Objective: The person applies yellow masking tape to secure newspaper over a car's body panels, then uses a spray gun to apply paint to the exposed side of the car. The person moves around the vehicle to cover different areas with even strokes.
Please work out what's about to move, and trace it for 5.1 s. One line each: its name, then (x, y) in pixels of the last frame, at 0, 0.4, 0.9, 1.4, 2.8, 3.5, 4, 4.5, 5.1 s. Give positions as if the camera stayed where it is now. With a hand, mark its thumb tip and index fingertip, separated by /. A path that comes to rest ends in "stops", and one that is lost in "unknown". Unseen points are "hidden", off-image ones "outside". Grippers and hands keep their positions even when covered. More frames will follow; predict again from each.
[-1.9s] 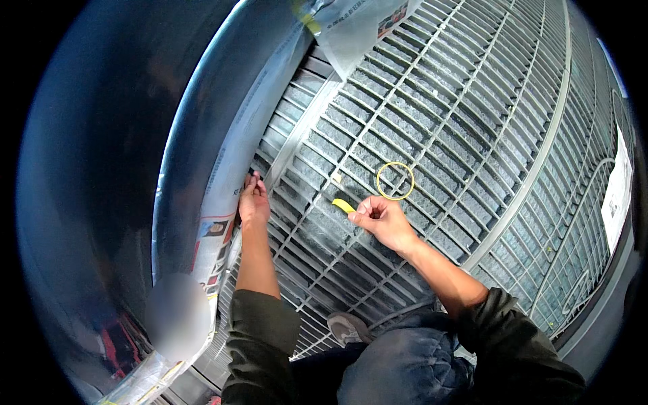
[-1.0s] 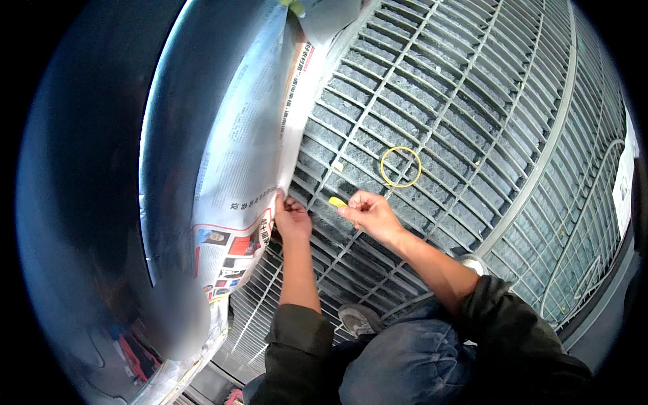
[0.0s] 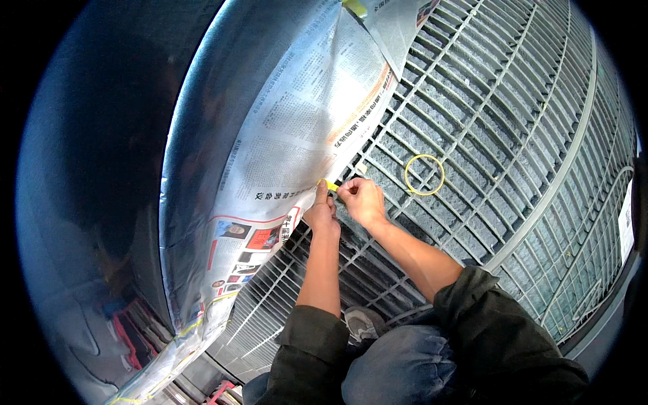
yellow masking tape roll: (424, 175) (424, 175) (424, 175) (424, 175) (424, 175) (424, 175) (424, 175) (442, 189) (550, 328)
newspaper sheet with red-framed photos: (283, 162) (288, 160) (286, 156) (284, 160) (283, 167) (282, 164) (280, 168) (281, 179) (281, 179)
left hand: (321, 181)/(322, 186) (343, 183)/(336, 184) (343, 180)/(337, 177) (339, 183)/(333, 180) (338, 184)/(331, 185) (337, 185)/(329, 186) (299, 200)/(301, 201) (317, 254)/(322, 254) (547, 312)/(540, 303)
right hand: (341, 190)/(345, 193) (349, 191)/(353, 185) (364, 190)/(367, 187) (361, 202)/(357, 201) (340, 204)/(339, 191) (336, 194)/(329, 191) (431, 204)/(430, 186) (436, 207)/(443, 203) (558, 345)/(553, 329)

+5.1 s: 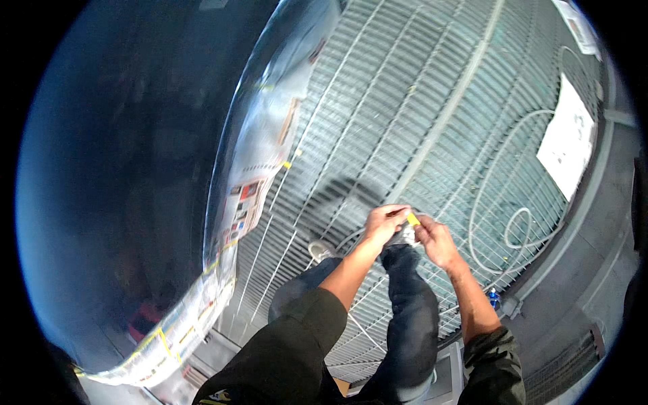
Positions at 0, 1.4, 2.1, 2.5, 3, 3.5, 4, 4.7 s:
yellow masking tape roll: (413, 220) (430, 37) (459, 34) (462, 48) (466, 43) stops
yellow tape strip: hidden (408, 24) (397, 13) (406, 23) (384, 25) (390, 27) (360, 23) (362, 29)
newspaper sheet with dark banner: (294, 61) (294, 61) (294, 61) (294, 61) (294, 61) (282, 39) (290, 45) (293, 46)
left hand: (409, 211)/(408, 208) (398, 25)/(391, 20) (395, 11)/(383, 11) (407, 23)/(395, 18) (366, 19)/(353, 21) (330, 18)/(331, 19) (346, 24)/(351, 30) (355, 25)/(355, 29)
right hand: (418, 228)/(414, 220) (428, 27)/(425, 33) (452, 21)/(448, 23) (450, 37)/(447, 29) (392, 27)/(393, 28) (396, 28)/(396, 30) (363, 23)/(368, 27) (367, 30)/(368, 36)

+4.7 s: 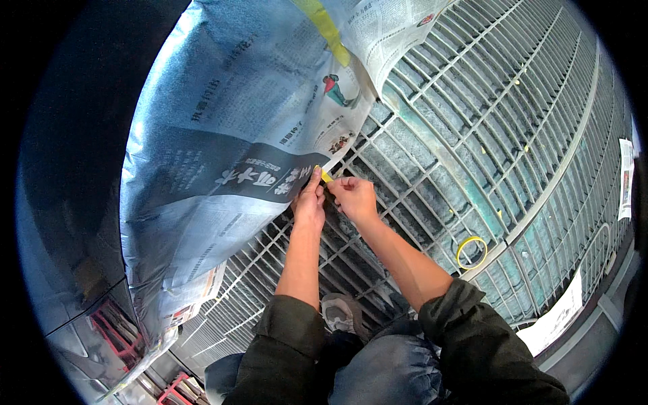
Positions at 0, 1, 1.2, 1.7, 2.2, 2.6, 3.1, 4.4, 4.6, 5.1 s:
yellow masking tape roll: (472, 252) (472, 252) (472, 252) (472, 252) (472, 252) (472, 252) (472, 252) (477, 237) stops
yellow tape strip: (326, 176) (329, 177) (331, 179) (342, 180) (332, 174) stops
newspaper sheet with dark banner: (233, 167) (234, 171) (234, 174) (235, 171) (229, 173) (226, 172) (227, 173) (264, 160) (264, 160) (279, 151)
left hand: (316, 167)/(314, 174) (323, 173)/(325, 185) (333, 182)/(330, 187) (333, 174)/(326, 173) (329, 174)/(322, 176) (330, 173)/(325, 179) (335, 172)/(332, 179) (326, 235)/(328, 236) (283, 273)/(278, 273) (230, 266)/(225, 260)
right hand: (331, 184)/(332, 188) (338, 183)/(343, 184) (339, 186)/(344, 187) (358, 192)/(363, 186) (341, 186)/(337, 176) (334, 183)/(335, 176) (333, 184)/(330, 176) (471, 250)/(473, 234) (473, 246)/(474, 231) (475, 246)/(475, 230)

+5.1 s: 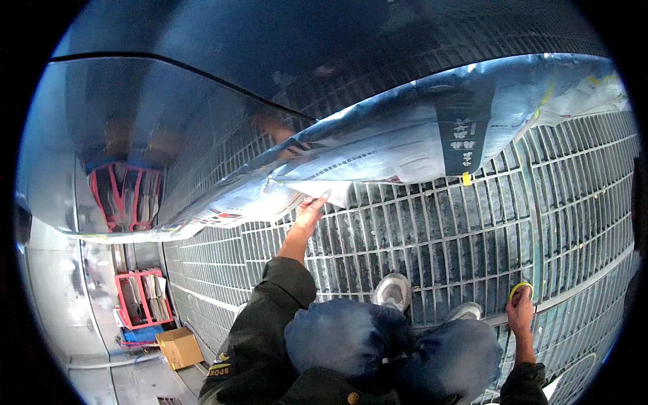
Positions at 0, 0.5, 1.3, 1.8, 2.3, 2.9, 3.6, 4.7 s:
yellow masking tape roll: (520, 294) (522, 293) (522, 294) (523, 297) (593, 288) hidden (629, 201) (623, 236)
left hand: (325, 199)/(317, 193) (290, 166)/(295, 169) (302, 152)/(306, 151) (349, 220)/(345, 196) (548, 254)/(533, 247) unknown
right hand: (513, 303)/(520, 290) (513, 304)/(520, 294) (513, 304)/(520, 294) (515, 304)/(524, 294) (585, 298)/(597, 274) unknown

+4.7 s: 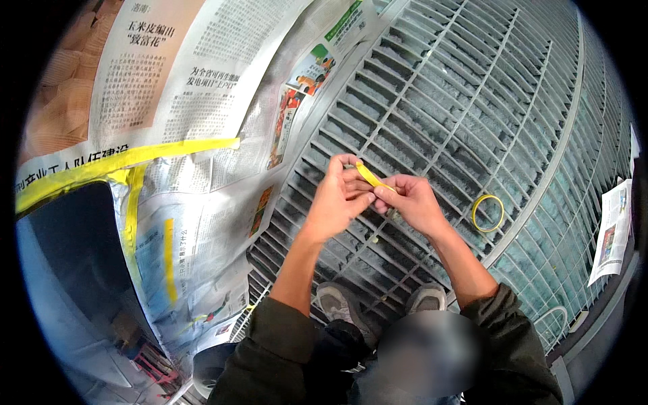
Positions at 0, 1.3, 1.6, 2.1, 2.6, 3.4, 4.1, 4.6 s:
yellow tape strip: (371, 177) (328, 168) (307, 173) (297, 214) (297, 210) (311, 200) (330, 201) (337, 197)
newspaper sheet with colorful ads: (243, 177) (258, 177) (254, 192) (261, 190) (260, 191) (255, 195) (260, 191) (266, 195)
left hand: (375, 196)/(358, 164) (303, 172)/(312, 171) (311, 180)/(314, 180) (302, 203)/(303, 203) (305, 211)/(308, 211) (306, 191)/(315, 192) (327, 192)/(321, 192) (336, 193)/(327, 191)
right hand: (377, 192)/(374, 191) (323, 174)/(324, 178) (321, 177)/(329, 182) (317, 208)/(324, 216) (316, 208)/(323, 215) (325, 201)/(332, 203) (345, 206)/(347, 214) (349, 199)/(353, 202)

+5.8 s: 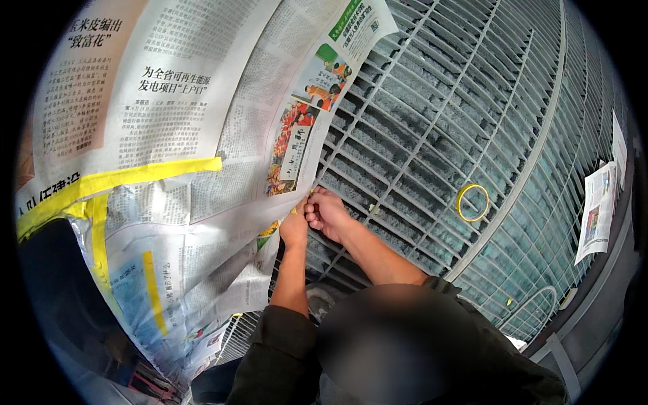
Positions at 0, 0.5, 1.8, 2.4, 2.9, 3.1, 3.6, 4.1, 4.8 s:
yellow masking tape roll: (473, 202) (473, 202) outside outside hidden hidden hidden hidden hidden
left hand: (304, 194)/(304, 198) (317, 240)/(316, 246) outside outside outside outside outside outside outside
right hand: (309, 201)/(308, 196) (388, 222)/(378, 210) outside outside unknown

